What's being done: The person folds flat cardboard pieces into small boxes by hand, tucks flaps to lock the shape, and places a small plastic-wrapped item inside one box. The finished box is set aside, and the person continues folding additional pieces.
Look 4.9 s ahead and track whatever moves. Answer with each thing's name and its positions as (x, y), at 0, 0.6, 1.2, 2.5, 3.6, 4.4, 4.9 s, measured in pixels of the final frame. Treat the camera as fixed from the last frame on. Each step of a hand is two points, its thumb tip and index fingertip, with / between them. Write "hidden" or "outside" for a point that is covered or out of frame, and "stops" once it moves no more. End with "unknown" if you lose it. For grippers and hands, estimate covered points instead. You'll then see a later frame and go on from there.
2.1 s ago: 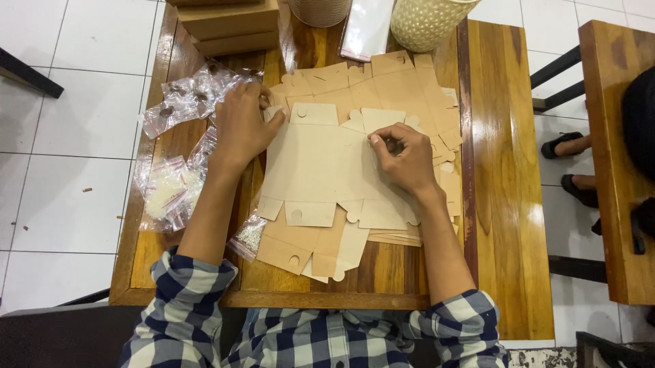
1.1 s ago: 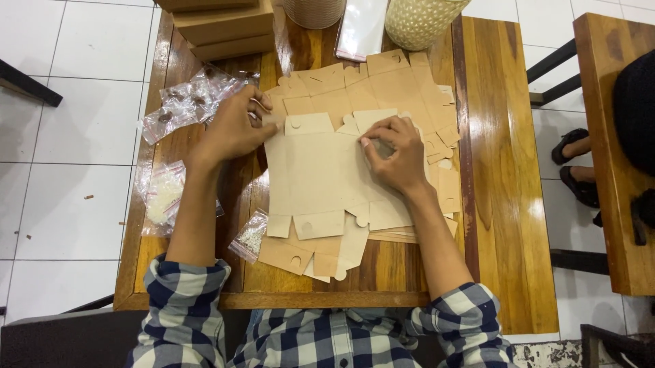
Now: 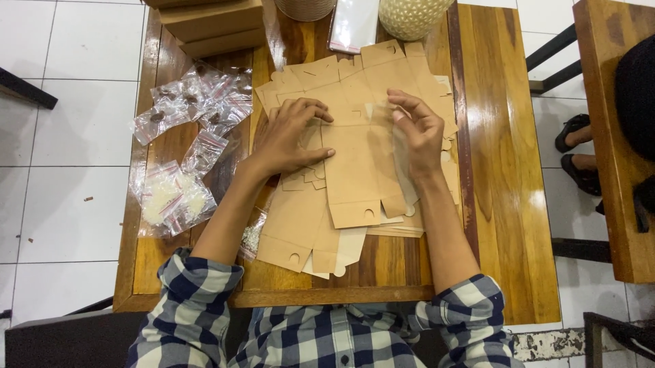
left hand: (329, 157)/(329, 125) (332, 210)/(332, 118) (319, 146)/(325, 101) (327, 203)/(331, 113) (321, 163)/(327, 102) (323, 157)/(328, 104) (322, 143)/(330, 106)
right hand: (392, 114)/(388, 97) (344, 164)/(346, 124) (342, 173)/(344, 124) stops

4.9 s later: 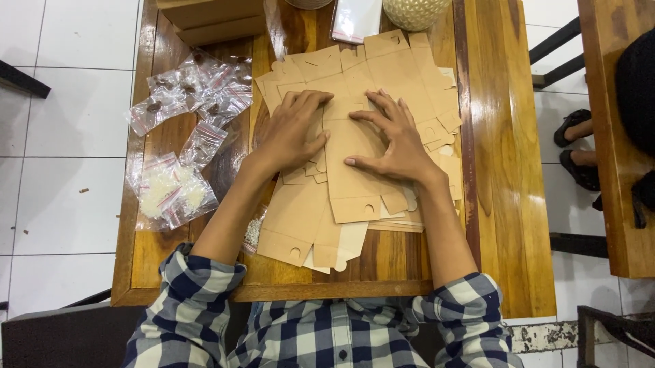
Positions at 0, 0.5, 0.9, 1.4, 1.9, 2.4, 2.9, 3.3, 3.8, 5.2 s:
die-cut kraft cardboard box blank: (359, 156) (359, 156) (361, 155) (374, 167) (371, 158) (334, 162) (332, 163) (328, 161) (321, 161) (306, 143)
left hand: (324, 137)/(333, 98) (326, 163)/(333, 103) (331, 190)/(338, 109) (325, 150)/(334, 119) (339, 189)/(330, 152) (377, 273)/(370, 232) (373, 240)/(373, 190) (375, 234)/(368, 190) (384, 224)/(366, 188) (357, 159)/(363, 156)
right hand: (344, 165)/(349, 117) (345, 165)/(349, 118) (346, 165)/(350, 116) (421, 152)/(416, 146) (395, 176)/(388, 161) (333, 225)/(324, 215) (418, 204)/(420, 191) (421, 208)/(412, 187) (400, 209)/(401, 181) (377, 169)/(384, 163)

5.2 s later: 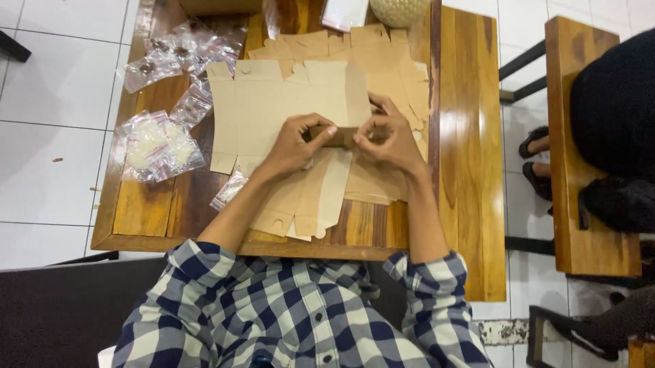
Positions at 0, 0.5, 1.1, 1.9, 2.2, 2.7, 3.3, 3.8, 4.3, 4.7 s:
die-cut kraft cardboard box blank: (290, 112) (291, 109) (291, 112) (292, 112) (291, 111) (293, 111) (298, 137) (325, 83) (374, 126) (318, 91)
left hand: (334, 130)/(340, 128) (337, 126)/(343, 128) (342, 136)/(345, 135) (339, 139)/(344, 136) (340, 139)/(345, 135) (346, 149)/(346, 145) (325, 197)/(333, 199) (323, 148)/(326, 146) (304, 189)/(319, 185) (244, 92)/(255, 96)
right hand: (352, 142)/(358, 138) (350, 137)/(356, 135) (347, 142)/(357, 120) (344, 142)/(350, 143) (344, 142)/(352, 145) (376, 114)/(377, 92) (390, 124)/(376, 105) (384, 118)/(372, 111) (373, 124)/(385, 112) (340, 138)/(396, 77)

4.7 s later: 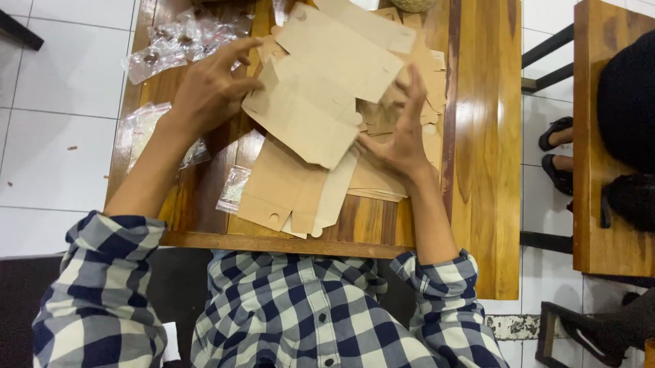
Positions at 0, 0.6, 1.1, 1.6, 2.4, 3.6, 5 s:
die-cut kraft cardboard box blank: (325, 82) (312, 87) (309, 85) (312, 86) stops
left hand: (249, 83)/(259, 87) (312, 163)/(311, 159) (306, 161)/(304, 160) (308, 159)/(300, 160) (310, 158)/(305, 153) stops
right hand: (348, 132)/(410, 67) (331, 155)/(330, 151) (326, 146)/(322, 147) (319, 144)/(318, 149) (314, 146)/(315, 150) (314, 152)/(314, 153) (319, 154)/(315, 152)

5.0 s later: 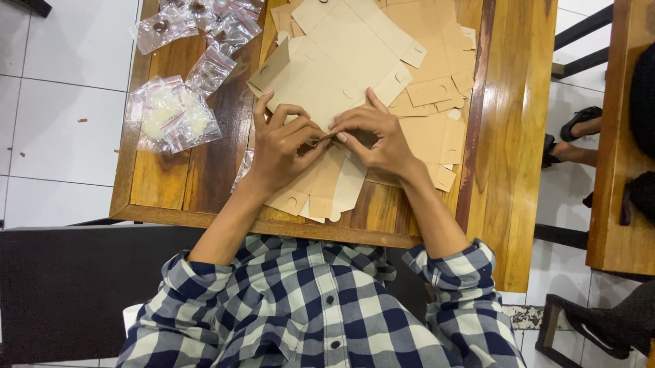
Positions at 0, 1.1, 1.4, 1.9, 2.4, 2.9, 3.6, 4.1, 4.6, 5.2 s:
die-cut kraft cardboard box blank: (336, 63) (366, 97) (367, 95) (368, 94) (356, 70) (365, 66) (355, 56) (353, 63) (308, 82) (311, 92)
left hand: (329, 140)/(325, 137) (329, 146)/(320, 145) (331, 146)/(320, 144) (330, 144)/(315, 147) (321, 128)/(304, 135) (334, 134)/(331, 132) (347, 114)/(352, 107) (347, 114)/(353, 107) (346, 117)/(329, 136) (288, 112)/(290, 119)
right hand: (337, 137)/(332, 134) (330, 138)/(324, 136) (326, 137)/(321, 134) (361, 104)/(346, 106) (396, 95)/(383, 100) (378, 120)/(368, 107) (384, 103)/(382, 91) (371, 123)/(380, 110) (363, 111)/(369, 107) (363, 117)/(367, 120)

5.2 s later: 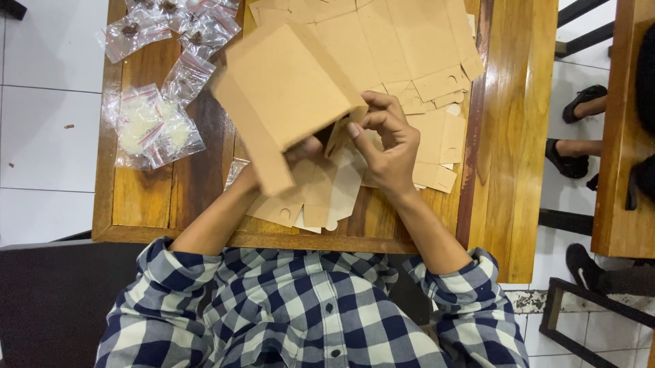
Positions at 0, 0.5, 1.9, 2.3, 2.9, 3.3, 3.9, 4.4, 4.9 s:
die-cut kraft cardboard box blank: (292, 97) (296, 85) (292, 100) (293, 104) (323, 85) (339, 107) (327, 88) (331, 89) (332, 92)
left hand: (270, 119)/(273, 125) (309, 96)/(332, 109) (334, 138)/(331, 136) (333, 159)/(319, 145) (324, 167)/(324, 130) (335, 163)/(337, 158) (321, 118)/(323, 124) (335, 123)/(342, 121) (336, 125)/(342, 124)
right hand: (349, 124)/(354, 126) (364, 115)/(371, 117) (375, 112)/(372, 110) (320, 155)/(358, 88) (429, 84)/(385, 64) (425, 72)/(373, 71) (342, 149)/(353, 129) (352, 124)/(363, 130) (358, 121)/(371, 131)

